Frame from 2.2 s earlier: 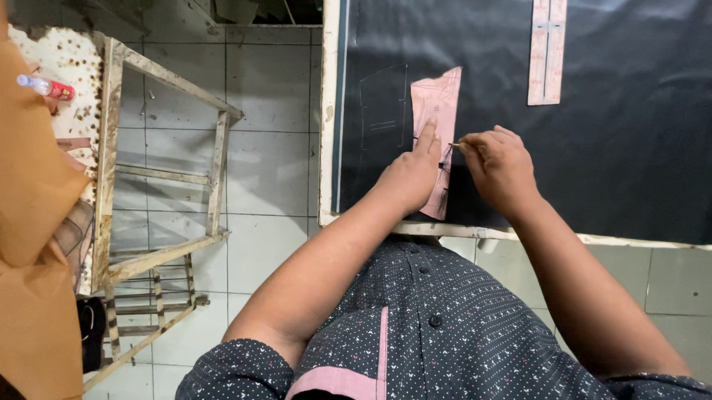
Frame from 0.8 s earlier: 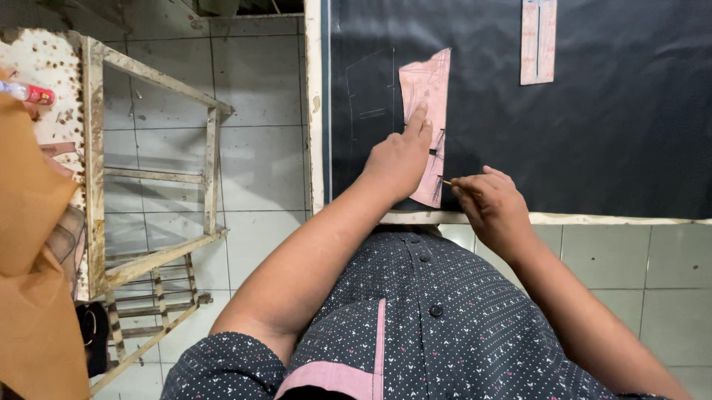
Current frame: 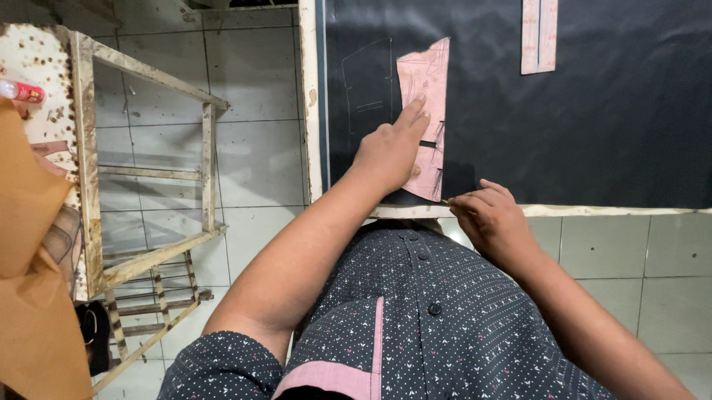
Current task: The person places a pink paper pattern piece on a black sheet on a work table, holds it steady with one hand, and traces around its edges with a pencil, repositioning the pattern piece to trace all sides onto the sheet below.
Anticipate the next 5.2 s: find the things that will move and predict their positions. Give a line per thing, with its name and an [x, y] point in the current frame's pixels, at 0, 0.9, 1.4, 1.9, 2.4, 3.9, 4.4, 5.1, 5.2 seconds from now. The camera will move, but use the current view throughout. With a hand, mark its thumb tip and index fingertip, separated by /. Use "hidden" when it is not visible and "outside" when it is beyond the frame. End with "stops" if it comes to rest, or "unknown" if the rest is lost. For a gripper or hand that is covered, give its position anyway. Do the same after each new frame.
pink notched paper pattern piece: [425, 118] [424, 114] [423, 119] [422, 119] [420, 120] [468, 113] [462, 119] stops
thin yellow pencil: [453, 203] [417, 192] [424, 142] [425, 142] [446, 126] [510, 126] [498, 145] stops
left hand: [414, 174]/[426, 114] [411, 172]/[424, 110] [411, 166]/[421, 109] [408, 169]/[420, 112] [408, 174]/[418, 116] [440, 169]/[439, 109] [437, 172]/[443, 112] stops
right hand: [454, 211]/[453, 203] [423, 200]/[418, 188] [428, 146]/[427, 139] [430, 149]/[429, 139] [456, 137]/[454, 132] [486, 139]/[495, 135] [487, 152]/[486, 138] [483, 158]/[484, 142] [482, 159]/[484, 142]

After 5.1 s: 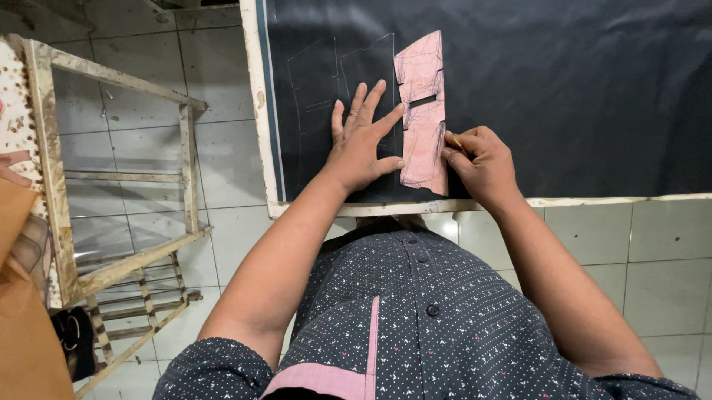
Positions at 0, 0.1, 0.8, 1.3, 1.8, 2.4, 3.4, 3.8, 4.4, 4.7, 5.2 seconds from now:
thin yellow pencil: [457, 142] [457, 143] [457, 143] [459, 145] [453, 142] hidden hidden hidden hidden hidden [464, 29]
left hand: [401, 169]/[405, 108] [401, 169]/[404, 109] [401, 169]/[406, 109] [400, 169]/[408, 111] [405, 155]/[420, 142] [447, 215]/[449, 198] [449, 177]/[444, 155] [441, 165]/[444, 149] [433, 162]/[434, 131] [434, 161]/[436, 132] [432, 164]/[435, 125]
right hand: [446, 152]/[447, 136] [445, 153]/[446, 136] [446, 155]/[447, 138] [446, 154]/[449, 141] [444, 153]/[451, 145] [406, 174]/[404, 168] [417, 132]/[420, 127] [411, 102]/[415, 101] [410, 69]/[414, 67] [411, 54]/[414, 51] [465, 30]/[465, 31]

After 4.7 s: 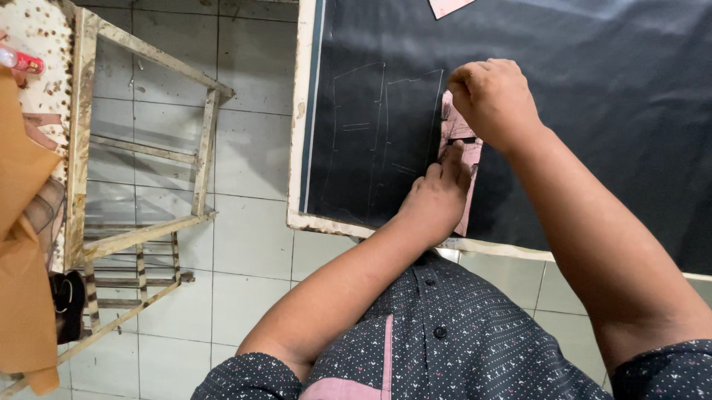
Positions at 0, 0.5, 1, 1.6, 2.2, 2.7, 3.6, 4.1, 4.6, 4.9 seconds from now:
thin yellow pencil: hidden [508, 72] [501, 109] [487, 136] [484, 168] [472, 238] [455, 230] [431, 218] [483, 148] [474, 137]
left hand: [454, 194]/[461, 166] [452, 197]/[462, 159] [450, 197]/[463, 154] [448, 195]/[459, 162] [442, 191]/[457, 163] [440, 203]/[459, 162] [437, 206]/[458, 162] [433, 193]/[457, 165] stops
right hand: [452, 88]/[456, 85] [509, 74]/[508, 74] [498, 111]/[501, 111] [488, 147]/[490, 143] [486, 181]/[486, 173] [473, 249]/[472, 239] [449, 236]/[450, 227] [430, 233]/[429, 220] [474, 152]/[477, 147] [461, 138]/[464, 136]

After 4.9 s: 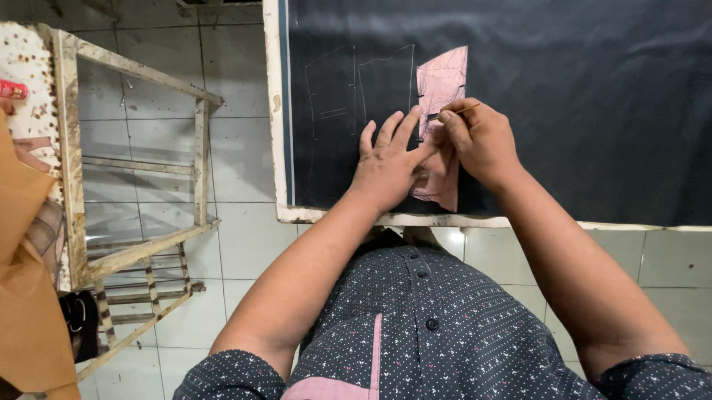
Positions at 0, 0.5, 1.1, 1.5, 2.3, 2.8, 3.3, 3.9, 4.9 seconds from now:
pink notched paper pattern piece: [439, 129] [442, 128] [439, 130] [438, 129] [492, 130] [480, 119] [479, 125] stops
thin yellow pencil: [457, 112] [456, 112] [455, 120] [509, 104] [544, 131] [503, 156] [508, 163] stops
left hand: [420, 175]/[438, 146] [422, 168]/[441, 143] [422, 178]/[434, 153] [421, 179]/[437, 147] [465, 134]/[485, 122] [452, 170]/[456, 119] [451, 175]/[460, 122] stops
right hand: [444, 114]/[447, 112] [455, 115]/[460, 110] [449, 119]/[451, 112] [491, 116]/[479, 115] [532, 141]/[516, 146] [489, 168]/[503, 149] [496, 174]/[500, 149] [497, 177]/[497, 147] [496, 181]/[500, 149]

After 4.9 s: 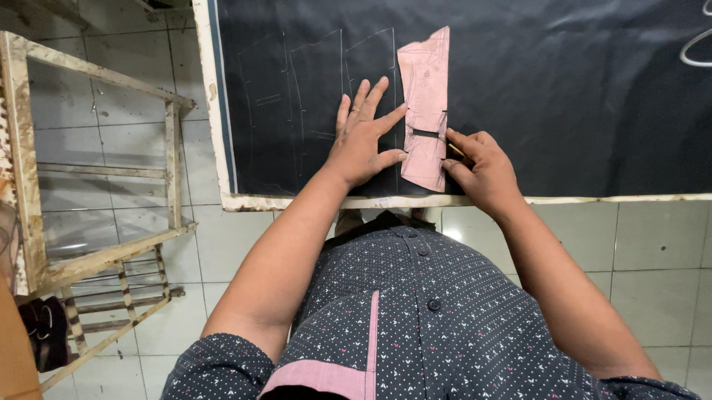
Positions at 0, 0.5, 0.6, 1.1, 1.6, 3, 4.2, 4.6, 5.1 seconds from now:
left hand: [404, 160]/[407, 109] [402, 160]/[408, 108] [403, 160]/[408, 108] [403, 160]/[407, 108] [402, 159]/[407, 107] [450, 196]/[450, 179] [452, 170]/[445, 158] [447, 161]/[452, 156] [444, 157]/[450, 150]
right hand: [446, 164]/[448, 132] [445, 164]/[448, 132] [445, 165]/[448, 133] [445, 165]/[447, 133] [444, 163]/[447, 132] [416, 151]/[415, 143] [420, 106]/[425, 102] [419, 97]/[419, 94] [416, 39]/[418, 40]

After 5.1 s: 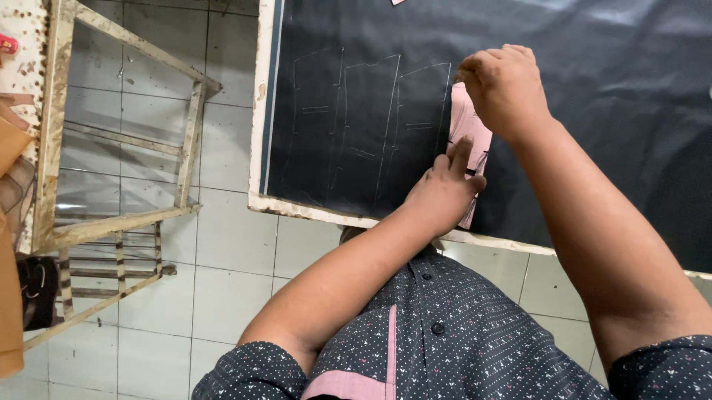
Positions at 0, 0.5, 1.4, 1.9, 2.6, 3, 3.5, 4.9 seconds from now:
thin yellow pencil: hidden hidden [496, 153] [492, 169] [486, 206] [478, 236] [454, 225] [473, 171]
left hand: [469, 191]/[476, 185] [467, 195]/[474, 187] [458, 189]/[469, 179] [457, 187]/[466, 180] [460, 185]/[461, 180] [440, 192]/[446, 175] [433, 187]/[442, 176] [434, 189]/[465, 143]
right hand: [465, 74]/[467, 75] [507, 67]/[507, 70] [495, 156]/[500, 152] [495, 176]/[497, 172] [488, 211]/[491, 206] [480, 244]/[480, 235] [453, 238]/[451, 225] [473, 176]/[476, 168]

